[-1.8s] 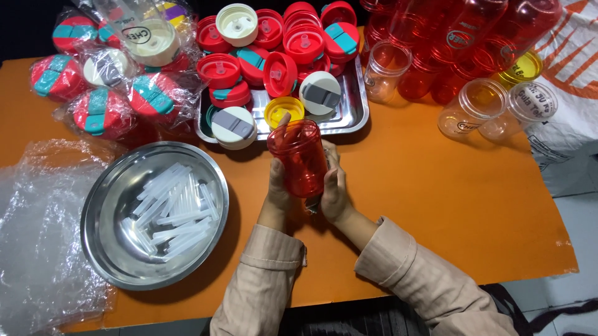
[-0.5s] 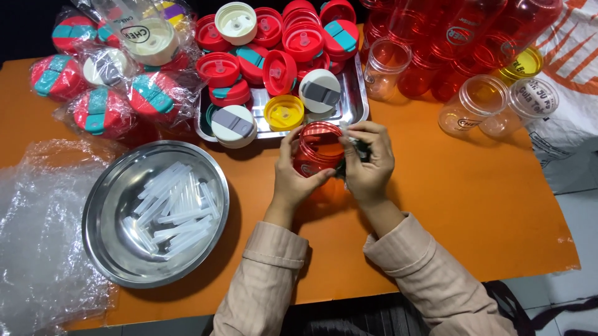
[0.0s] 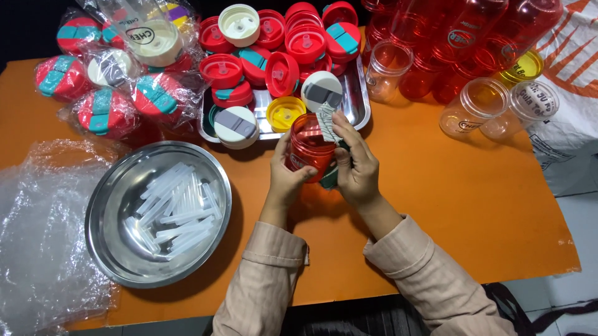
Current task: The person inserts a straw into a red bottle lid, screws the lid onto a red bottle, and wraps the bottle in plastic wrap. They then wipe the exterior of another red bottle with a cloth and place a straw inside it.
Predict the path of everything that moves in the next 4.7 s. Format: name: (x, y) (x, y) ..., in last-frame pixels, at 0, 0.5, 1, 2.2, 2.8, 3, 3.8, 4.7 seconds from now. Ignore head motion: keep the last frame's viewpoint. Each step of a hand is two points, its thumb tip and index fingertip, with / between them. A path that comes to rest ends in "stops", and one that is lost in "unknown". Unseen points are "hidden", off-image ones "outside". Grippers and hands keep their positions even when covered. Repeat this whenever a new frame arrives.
red translucent bottle: (311, 147) (297, 145) (293, 147) (305, 144) (304, 140) (316, 142) (289, 137) (294, 137)
green and white patterned cloth: (330, 140) (320, 148) (314, 153) (314, 147) (309, 146) (308, 144) (305, 138) (306, 173)
left hand: (322, 171)/(297, 124) (268, 151)/(278, 128) (266, 142)/(287, 130) (329, 165)/(300, 139) (317, 157)/(283, 135) (318, 154)/(295, 137) (264, 145)/(290, 123) (298, 146)/(303, 130)
right hand: (338, 147)/(331, 127) (324, 162)/(316, 148) (322, 166)/(311, 150) (318, 174)/(310, 161) (310, 172)/(305, 155) (311, 168)/(306, 148) (302, 184)/(290, 157) (303, 173)/(310, 139)

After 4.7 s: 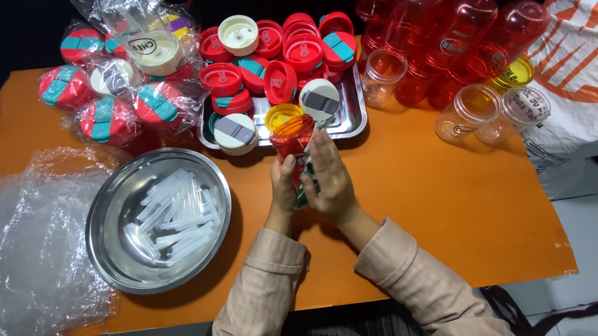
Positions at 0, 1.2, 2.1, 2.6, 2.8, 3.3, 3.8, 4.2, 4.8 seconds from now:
red translucent bottle: (293, 142) (312, 168) (283, 148) (285, 148) (289, 149) (288, 157) (294, 168) stops
green and white patterned cloth: (305, 177) (343, 177) (316, 183) (317, 182) (321, 181) (335, 169) (345, 175) (346, 177) (360, 186)
left hand: (297, 150)/(301, 135) (307, 175)/(294, 123) (294, 155)/(264, 136) (316, 156)/(265, 133) (321, 157)/(270, 135) (319, 165)/(266, 145) (315, 180)/(269, 155) (284, 214)/(266, 190) (195, 240)/(173, 208)
right hand: (302, 177)/(309, 143) (339, 144)/(327, 150) (323, 153)/(310, 181) (319, 149)/(310, 150) (322, 147)/(315, 142) (345, 163)/(341, 146) (349, 165)/(349, 155) (364, 176)/(358, 170) (202, 225)/(188, 213)

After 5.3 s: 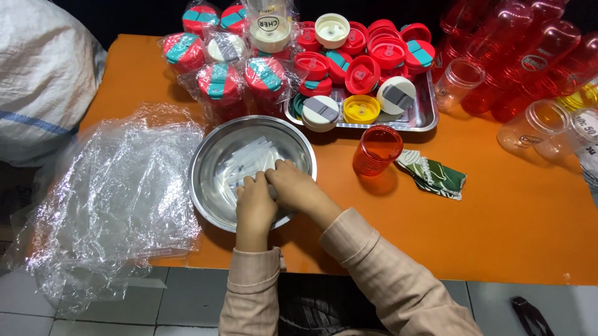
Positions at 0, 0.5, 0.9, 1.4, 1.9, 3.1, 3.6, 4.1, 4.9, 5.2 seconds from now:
green and white patterned cloth: (432, 175) (432, 175) (432, 175) (422, 166) (433, 154) (430, 154) (452, 139) (424, 160) (431, 162) (414, 173)
translucent plastic straw: hidden hidden (331, 190) (406, 191) (422, 150) (408, 161) (403, 171) (419, 148) (424, 165) (413, 158)
left hand: (273, 205)/(264, 183) (266, 182)/(243, 160) (339, 192)/(334, 190) (412, 203)/(414, 195) (422, 162)/(430, 158) (414, 169)/(412, 170) (413, 177)/(411, 177) (413, 158)/(416, 162) (420, 165)/(413, 181) (406, 168)/(402, 181)
right hand: (281, 201)/(271, 182) (281, 176)/(280, 165) (336, 204)/(332, 184) (410, 184)/(415, 166) (437, 145)/(437, 153) (430, 155)/(420, 162) (480, 135)/(472, 132) (451, 149)/(420, 146) (432, 154)/(430, 151) (410, 164)/(413, 161)

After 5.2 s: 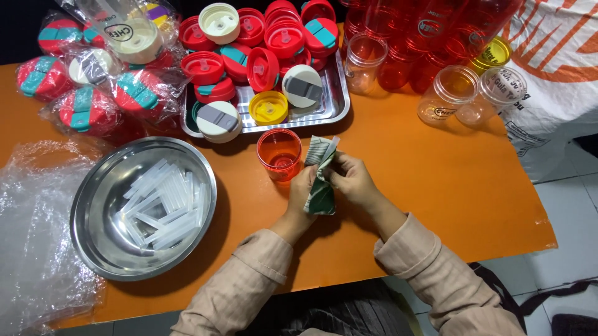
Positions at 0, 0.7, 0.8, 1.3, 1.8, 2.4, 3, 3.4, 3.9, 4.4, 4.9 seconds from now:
green and white patterned cloth: (320, 177) (337, 161) (332, 167) (333, 164) (316, 174) (336, 155) (315, 167) (354, 142) (325, 173) (331, 167) (325, 169)
translucent plastic straw: (326, 157) (313, 171) (307, 169) (314, 164) (328, 151) (332, 149) (338, 145) (340, 148) (343, 151) (303, 165) hidden
left hand: (319, 169)/(320, 183) (318, 167)/(320, 169) (311, 166)/(312, 168) (311, 178)/(319, 171) (325, 178)/(320, 179) (327, 172)/(325, 188) (325, 163)/(326, 166) (325, 164)/(329, 169) (328, 172)/(321, 169) (308, 167)/(303, 159) (329, 178)/(327, 176)
right hand: (317, 167)/(320, 163) (347, 149)/(342, 143) (342, 157)/(337, 150) (341, 155)/(339, 165) (322, 169)/(321, 157) (349, 141)/(345, 138) (319, 162)/(320, 163) (358, 140)/(361, 132) (325, 170)/(327, 157) (336, 159)/(338, 151) (330, 165)/(331, 162)

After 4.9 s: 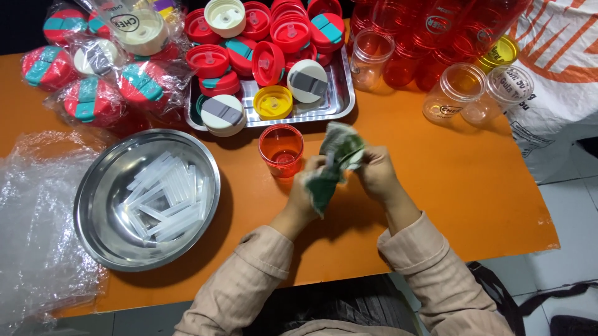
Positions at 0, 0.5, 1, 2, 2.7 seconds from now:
green and white patterned cloth: (332, 166) (325, 173) (329, 170) (336, 152) (336, 159)
left hand: (336, 175)/(334, 173) (337, 173)/(335, 172) (339, 172)/(336, 171) (337, 172)/(334, 171) (314, 169)/(319, 161)
right hand: (336, 162)/(338, 159) (338, 163)/(331, 151) (342, 148)/(331, 148) (344, 144)/(340, 140) (341, 147)/(346, 143)

